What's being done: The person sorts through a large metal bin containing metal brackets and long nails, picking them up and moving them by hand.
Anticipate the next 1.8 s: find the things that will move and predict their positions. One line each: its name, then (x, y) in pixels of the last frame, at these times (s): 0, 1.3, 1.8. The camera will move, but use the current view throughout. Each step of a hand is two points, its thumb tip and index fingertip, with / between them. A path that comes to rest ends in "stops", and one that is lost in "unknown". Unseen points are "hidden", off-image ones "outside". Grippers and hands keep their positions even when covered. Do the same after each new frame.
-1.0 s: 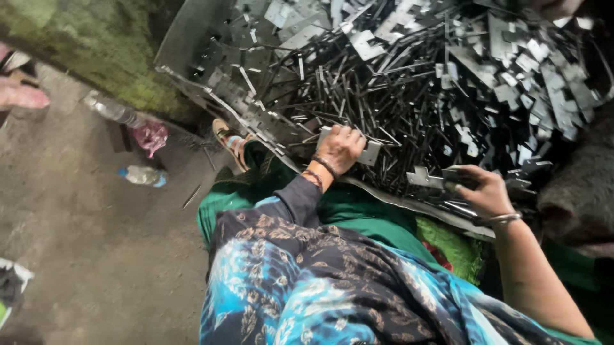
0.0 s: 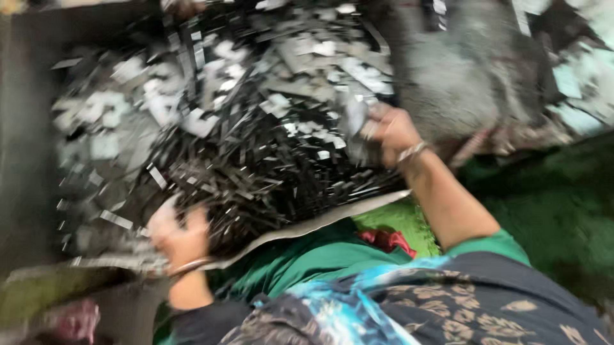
notched metal hinge plate: (167, 217) (206, 196) (169, 201)
dark metal hinge plate: (358, 117) (311, 128) (256, 138)
left hand: (197, 209)/(182, 200) (201, 196)/(202, 187) (184, 225)/(145, 202)
right hand: (361, 126)/(359, 112) (310, 137)/(308, 127) (275, 153)/(263, 138)

